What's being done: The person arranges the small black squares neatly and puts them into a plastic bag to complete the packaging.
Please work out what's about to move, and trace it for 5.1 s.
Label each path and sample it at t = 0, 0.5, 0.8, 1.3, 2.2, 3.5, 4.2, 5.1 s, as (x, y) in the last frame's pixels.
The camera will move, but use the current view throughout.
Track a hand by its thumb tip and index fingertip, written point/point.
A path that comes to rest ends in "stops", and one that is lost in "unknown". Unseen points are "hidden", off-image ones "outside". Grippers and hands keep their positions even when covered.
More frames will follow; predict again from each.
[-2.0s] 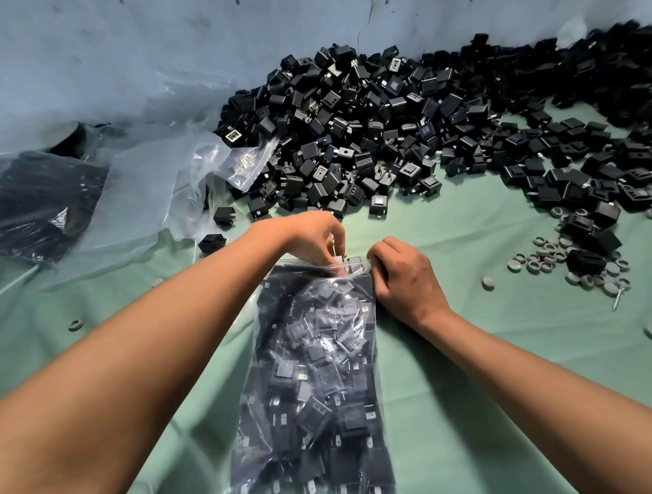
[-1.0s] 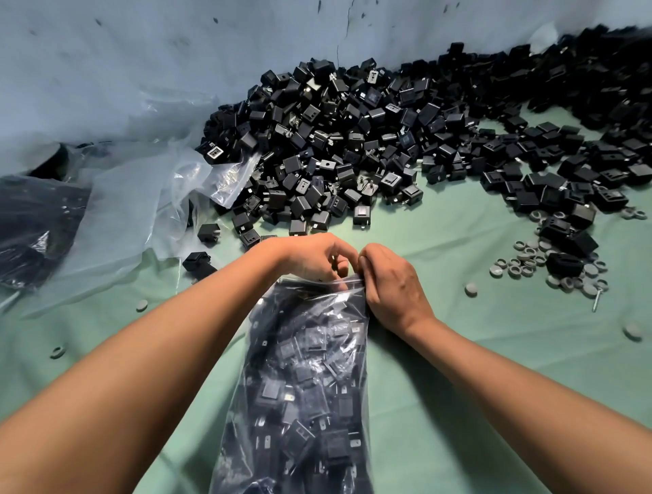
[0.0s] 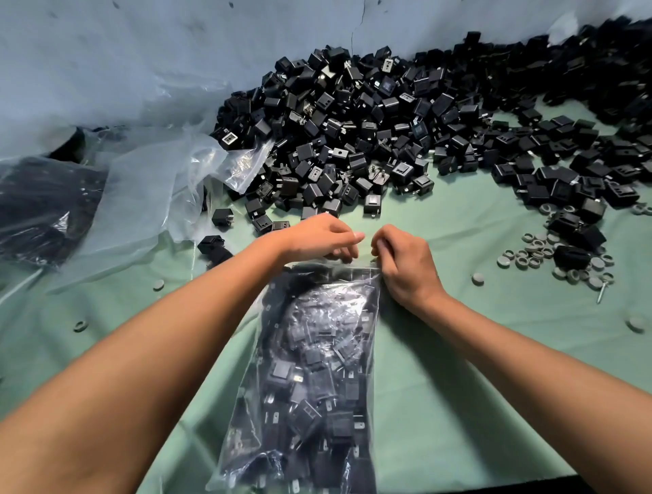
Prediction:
clear zip bag filled with black squares: (309, 379) (311, 381) (309, 382) (314, 388) (317, 387) (319, 389) (318, 387) (329, 378)
left hand: (363, 236)/(355, 259) (320, 270)/(305, 273) (316, 272)/(305, 276) (299, 277)/(295, 280) (344, 273)/(332, 278) (338, 270)/(327, 274) (351, 268)/(345, 272) (325, 266)/(317, 275)
right hand: (385, 242)/(379, 250) (364, 266)/(373, 267) (339, 268)/(336, 263) (318, 275)/(313, 268) (342, 264)/(358, 281) (344, 262)/(350, 281) (348, 261)/(352, 275) (323, 260)/(342, 276)

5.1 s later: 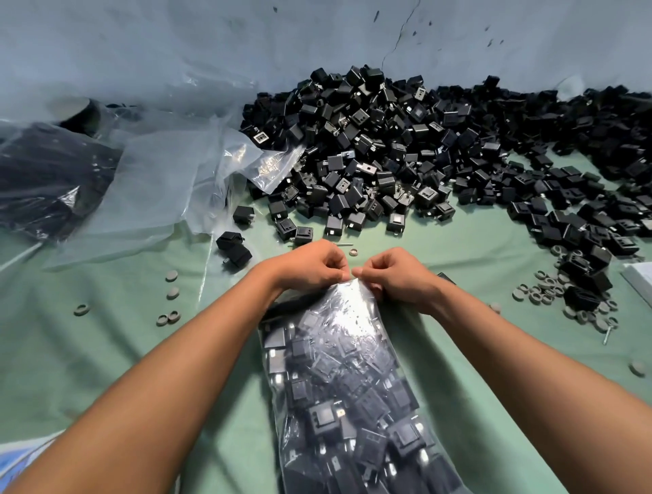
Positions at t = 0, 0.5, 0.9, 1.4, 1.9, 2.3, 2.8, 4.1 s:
left hand: (351, 278)/(342, 286) (271, 280)/(262, 291) (258, 301)/(255, 301) (256, 296)/(253, 292) (272, 292)/(266, 302) (279, 282)/(274, 287) (276, 284)/(274, 289) (291, 275)/(292, 280)
right hand: (349, 271)/(369, 290) (349, 264)/(367, 270) (263, 296)/(276, 298) (270, 293)/(283, 299) (279, 289)/(292, 289) (291, 285)/(297, 295) (294, 281)/(301, 291) (298, 279)/(309, 286)

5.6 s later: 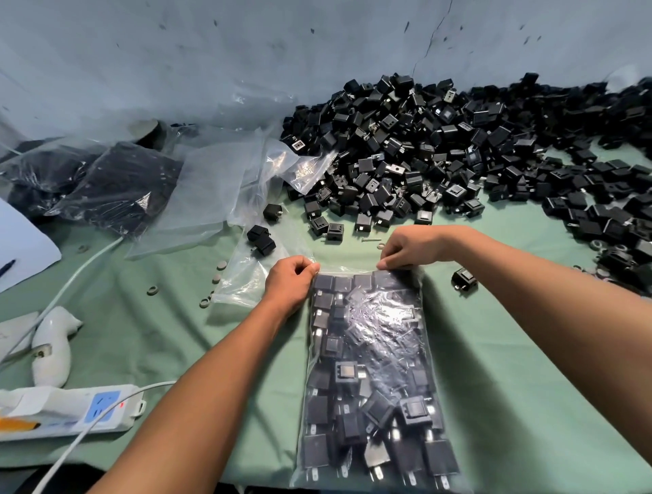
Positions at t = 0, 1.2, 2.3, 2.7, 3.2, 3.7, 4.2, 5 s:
left hand: (316, 263)/(316, 275) (366, 272)/(357, 280) (385, 272)/(375, 278) (382, 275)/(370, 281) (388, 272)/(380, 278) (400, 270)/(388, 275) (391, 265)/(380, 274) (392, 269)/(391, 274)
right hand: (375, 266)/(396, 275) (399, 269)/(407, 276) (388, 274)/(394, 279) (388, 272)/(398, 278) (392, 269)/(407, 277) (398, 262)/(399, 272) stops

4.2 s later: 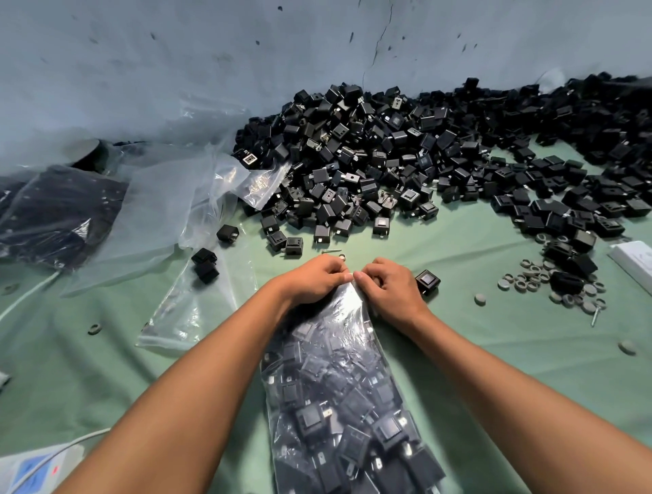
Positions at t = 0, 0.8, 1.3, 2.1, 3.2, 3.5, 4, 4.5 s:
left hand: (352, 275)/(342, 286) (354, 280)/(353, 285) (348, 282)/(340, 290) (340, 284)/(326, 295) (325, 285)/(316, 291) (318, 288)/(307, 297) (308, 293)/(297, 300) (297, 296)/(288, 304)

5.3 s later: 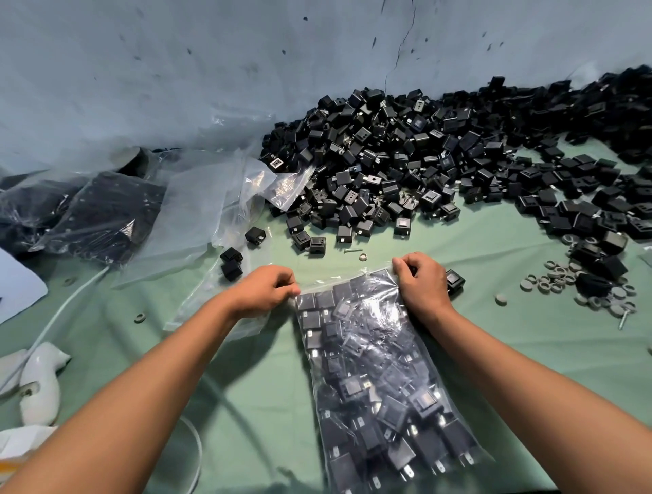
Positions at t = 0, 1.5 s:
clear zip bag filled with black squares: (374, 375) (19, 187)
left hand: (298, 290)/(290, 297) (39, 193)/(18, 211)
right hand: (396, 259)/(394, 274) (65, 180)/(88, 190)

